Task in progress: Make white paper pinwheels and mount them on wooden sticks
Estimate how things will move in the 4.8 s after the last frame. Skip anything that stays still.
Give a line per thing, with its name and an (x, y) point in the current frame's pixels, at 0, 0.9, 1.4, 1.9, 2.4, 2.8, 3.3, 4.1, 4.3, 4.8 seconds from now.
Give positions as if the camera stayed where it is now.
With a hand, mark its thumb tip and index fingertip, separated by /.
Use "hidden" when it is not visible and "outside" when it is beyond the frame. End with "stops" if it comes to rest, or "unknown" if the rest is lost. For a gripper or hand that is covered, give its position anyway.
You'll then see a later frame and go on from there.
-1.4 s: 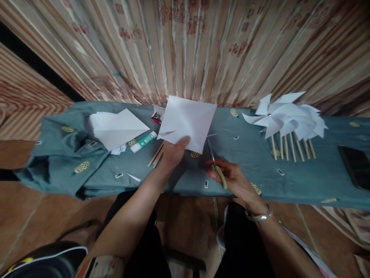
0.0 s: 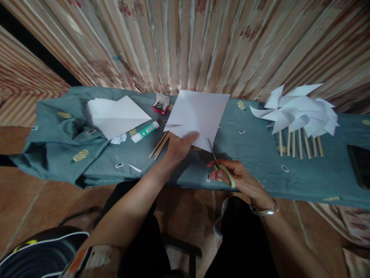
white paper square with diagonal slits: (198, 120) (198, 119) (198, 119) (200, 122) (198, 122) (201, 125) (201, 125) (206, 130) stops
left hand: (198, 133)/(191, 120) (197, 133)/(190, 121) (197, 133)/(189, 119) (199, 136)/(191, 121) (197, 136)/(192, 124) (200, 139)/(195, 126) (200, 139)/(194, 126) (204, 142)/(200, 132) (205, 143)/(201, 133) (207, 145)/(202, 136)

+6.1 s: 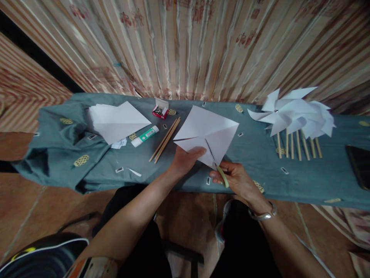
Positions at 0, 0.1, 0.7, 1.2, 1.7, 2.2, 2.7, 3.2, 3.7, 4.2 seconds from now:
white paper square with diagonal slits: (206, 135) (206, 135) (195, 129) (221, 162) (228, 136) (210, 136) (194, 122) (195, 122) (197, 125) (197, 125)
scissors with light green handles: (217, 164) (217, 165) (243, 165) (254, 149) (260, 146) (243, 144) (229, 161) (220, 171) stops
left hand: (206, 149)/(202, 139) (206, 149)/(202, 138) (193, 142)/(189, 132) (204, 168)/(206, 165) (206, 143)/(213, 143) (202, 137)/(202, 137) (182, 126)/(185, 123) (182, 127)/(186, 124) (185, 129)/(188, 125) (185, 128)/(188, 125)
right hand: (208, 175)/(211, 176) (208, 175)/(211, 176) (243, 171)/(229, 169) (244, 153)/(237, 148) (241, 145)/(243, 144) (226, 146)/(229, 144) (226, 164)/(215, 161) (218, 178)/(209, 177) (216, 180)/(210, 179) (216, 180)/(211, 180)

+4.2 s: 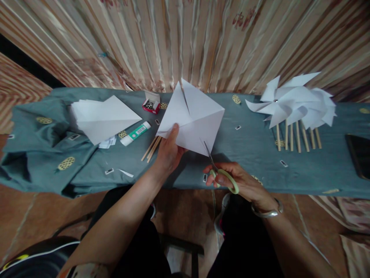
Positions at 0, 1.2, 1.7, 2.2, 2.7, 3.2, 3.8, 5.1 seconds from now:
white paper square with diagonal slits: (191, 120) (188, 118) (193, 122) (192, 122) (196, 126) (196, 125) (200, 128) (200, 130)
left hand: (178, 123)/(181, 120) (175, 123)/(179, 120) (178, 127)/(183, 124) (178, 127)/(182, 123) (181, 129)/(185, 126) (182, 129)/(187, 127) (186, 131)/(191, 130) (185, 132)/(190, 130)
right hand: (212, 180)/(207, 178) (208, 180)/(205, 173) (207, 180)/(205, 173) (207, 181)/(205, 172) (207, 178)/(203, 172) (206, 177)/(204, 172) stops

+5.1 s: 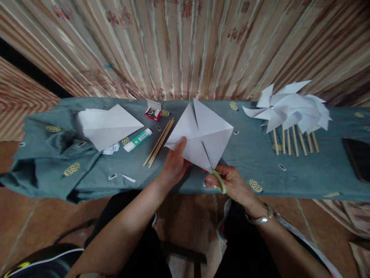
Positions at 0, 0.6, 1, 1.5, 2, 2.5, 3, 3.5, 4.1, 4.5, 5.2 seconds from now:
white paper square with diagonal slits: (199, 136) (196, 135) (188, 129) (205, 156) (210, 157) (206, 143) (187, 128) (189, 127) (193, 130) stops
scissors with light green handles: (213, 169) (211, 169) (215, 176) (250, 150) (240, 153) (232, 147) (223, 161) (218, 174) stops
left hand: (185, 138)/(190, 137) (184, 137)/(189, 135) (175, 132)/(179, 127) (193, 147)/(194, 146) (189, 139)/(200, 148) (209, 156)/(207, 152) (188, 141)/(184, 131) (189, 140)/(186, 133) (192, 143)/(191, 135) stops
right hand: (204, 180)/(203, 178) (202, 177)/(203, 178) (212, 188)/(208, 184) (236, 156)/(235, 151) (225, 163)/(227, 158) (215, 154)/(218, 148) (216, 163)/(212, 167) (212, 182)/(210, 185) (212, 181)/(212, 186) (210, 183)/(211, 185) (209, 185)/(211, 184)

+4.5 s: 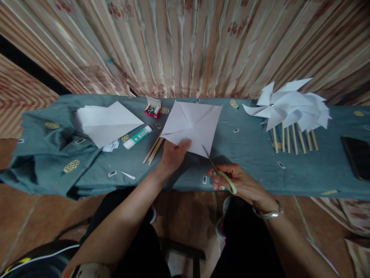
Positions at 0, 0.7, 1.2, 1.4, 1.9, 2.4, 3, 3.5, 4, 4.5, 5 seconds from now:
white paper square with diagonal slits: (192, 127) (191, 127) (195, 131) (195, 130) (197, 132) (196, 132) (200, 135) stops
left hand: (191, 140)/(190, 131) (190, 140)/(189, 132) (194, 143)/(193, 133) (193, 143)/(193, 134) (195, 145)/(193, 137) (195, 145)/(194, 137) (198, 149)/(197, 139) (198, 151)/(196, 140) stops

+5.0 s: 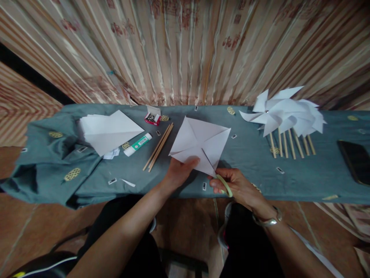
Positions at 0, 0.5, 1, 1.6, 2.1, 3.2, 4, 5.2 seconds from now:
white paper square with diagonal slits: (199, 144) (198, 144) (198, 144) (209, 151) (206, 149) stops
scissors with light green handles: (216, 174) (215, 174) (218, 178) (250, 161) (256, 160) hidden (250, 153) (250, 153)
left hand: (199, 159)/(196, 147) (199, 158)/(196, 146) (199, 157)/(197, 148) (210, 161)/(205, 151) (193, 152)/(188, 132) (209, 167)/(213, 155) (212, 169)/(213, 155) (199, 173)/(203, 162)
right hand: (208, 186)/(214, 187) (207, 185)/(216, 187) (208, 189)/(215, 188) (248, 168)/(253, 159) (250, 167)/(257, 159) (243, 158)/(240, 153) (219, 146)/(219, 140) (208, 155)/(201, 147)

